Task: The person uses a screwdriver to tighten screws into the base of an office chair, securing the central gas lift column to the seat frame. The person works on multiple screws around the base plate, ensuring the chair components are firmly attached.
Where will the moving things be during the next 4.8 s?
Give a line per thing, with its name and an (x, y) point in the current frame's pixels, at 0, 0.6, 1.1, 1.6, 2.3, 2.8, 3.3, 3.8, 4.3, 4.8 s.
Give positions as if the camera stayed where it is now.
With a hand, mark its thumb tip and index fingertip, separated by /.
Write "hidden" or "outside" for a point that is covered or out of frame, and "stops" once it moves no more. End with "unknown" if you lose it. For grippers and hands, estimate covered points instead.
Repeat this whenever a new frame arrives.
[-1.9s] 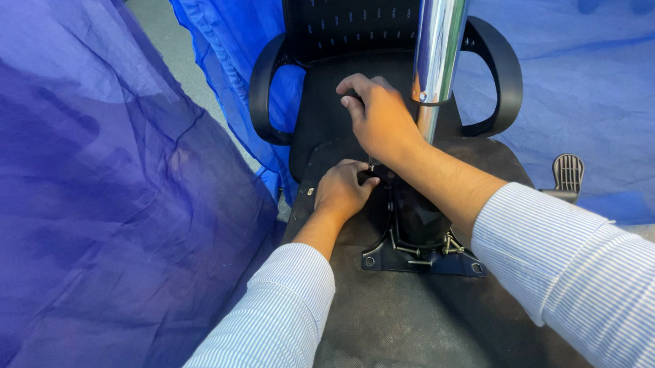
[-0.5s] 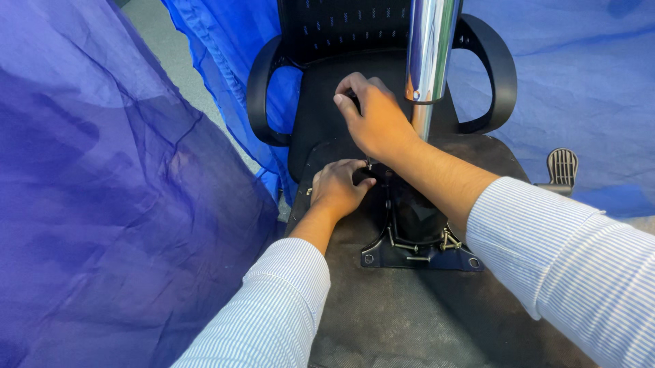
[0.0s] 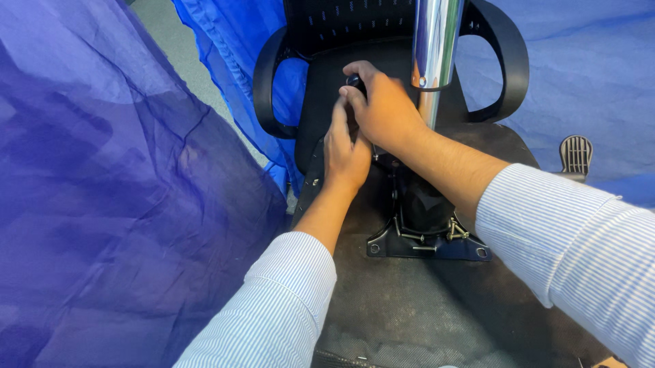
black-handled screwdriver: (356, 102) (356, 110) (361, 108) (371, 114) (363, 122) (369, 118) (378, 112) (371, 112) (368, 114) (385, 100)
left hand: (366, 124)/(347, 92) (357, 92)/(341, 69) (360, 63)/(368, 93) (359, 65)/(368, 74) (361, 64)/(357, 88) (377, 63)/(364, 81) (380, 51)/(391, 57) (377, 51)/(367, 65) (381, 59)/(364, 70) (383, 48)/(394, 44)
right hand: (344, 89)/(350, 66) (397, 119)/(385, 107) (436, 144)/(433, 161) (417, 149)/(414, 153) (405, 149)/(412, 161) (408, 146)/(415, 158) (408, 144)/(414, 155) stops

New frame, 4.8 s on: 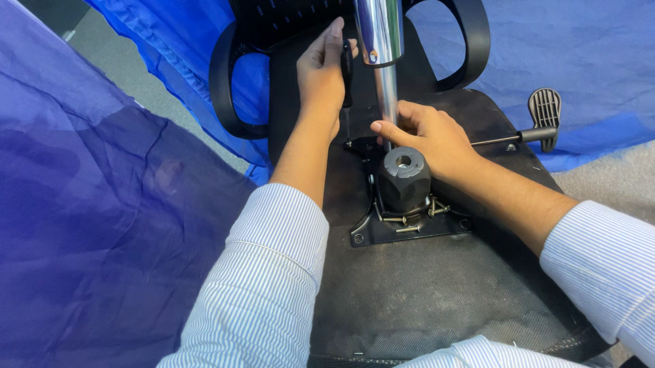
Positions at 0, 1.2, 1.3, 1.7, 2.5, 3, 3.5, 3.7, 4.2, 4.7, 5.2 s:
black-handled screwdriver: (347, 87) (332, 100) (330, 101) (337, 103) (337, 95) (334, 95) (331, 97) (330, 99) (336, 94) (334, 91) (338, 83)
left hand: (334, 32)/(346, 26) (302, 37)/(326, 55) (301, 39)/(324, 65) (323, 37)/(335, 71) (326, 34)/(336, 67) (327, 40)/(335, 66) (325, 44)/(322, 65) (324, 44)/(327, 68) (326, 44)/(328, 42) (325, 36)/(327, 54) (312, 40)/(337, 50)

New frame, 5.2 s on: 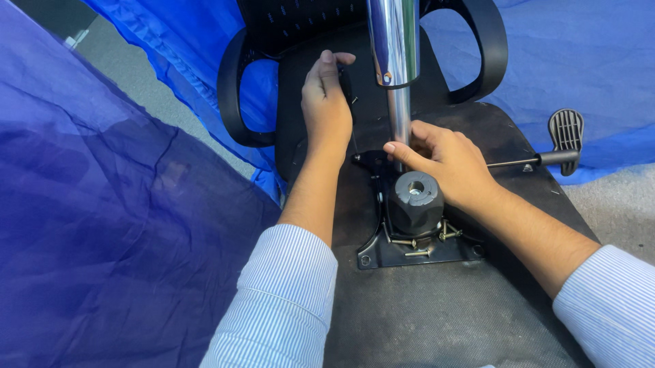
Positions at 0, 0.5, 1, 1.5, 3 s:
black-handled screwdriver: (347, 100) (344, 109) (337, 107) (342, 112) (343, 100)
left hand: (322, 58)/(347, 67) (319, 59)/(332, 72) (302, 60)/(331, 66) (334, 52)/(338, 71) (321, 59)/(341, 55)

